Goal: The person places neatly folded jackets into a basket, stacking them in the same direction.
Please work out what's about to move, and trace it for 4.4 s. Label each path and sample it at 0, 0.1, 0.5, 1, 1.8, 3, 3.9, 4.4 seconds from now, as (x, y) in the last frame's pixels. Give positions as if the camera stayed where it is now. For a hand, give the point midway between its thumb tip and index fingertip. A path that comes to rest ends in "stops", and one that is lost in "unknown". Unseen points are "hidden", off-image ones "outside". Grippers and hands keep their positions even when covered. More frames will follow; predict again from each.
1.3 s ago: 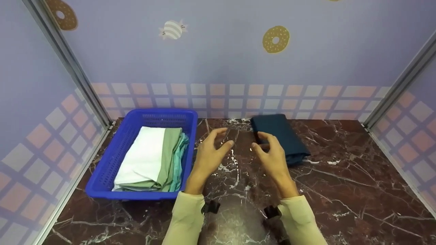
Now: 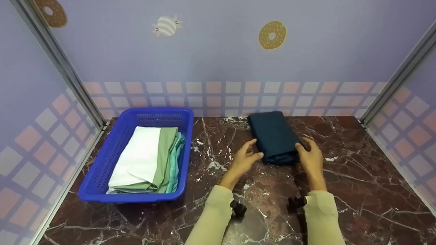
folded dark teal jacket: (274, 137) (274, 137) (269, 136) (268, 142) (267, 152) (263, 159) (264, 150) (262, 149)
left hand: (256, 143) (256, 144) (258, 145) (252, 149) (247, 146) (245, 149) (244, 141) (239, 138)
right hand: (297, 137) (296, 139) (290, 141) (291, 143) (282, 142) (272, 147) (275, 137) (272, 135)

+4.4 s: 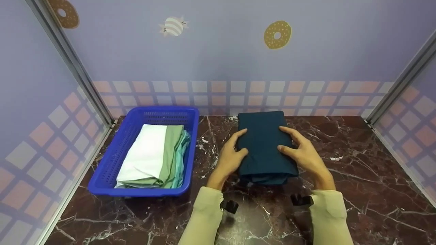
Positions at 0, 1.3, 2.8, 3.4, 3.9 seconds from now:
folded dark teal jacket: (266, 146) (249, 143) (165, 127) (149, 140) (147, 148)
left hand: (244, 136) (227, 131) (143, 113) (128, 126) (129, 137)
right hand: (276, 134) (261, 131) (184, 115) (167, 132) (163, 140)

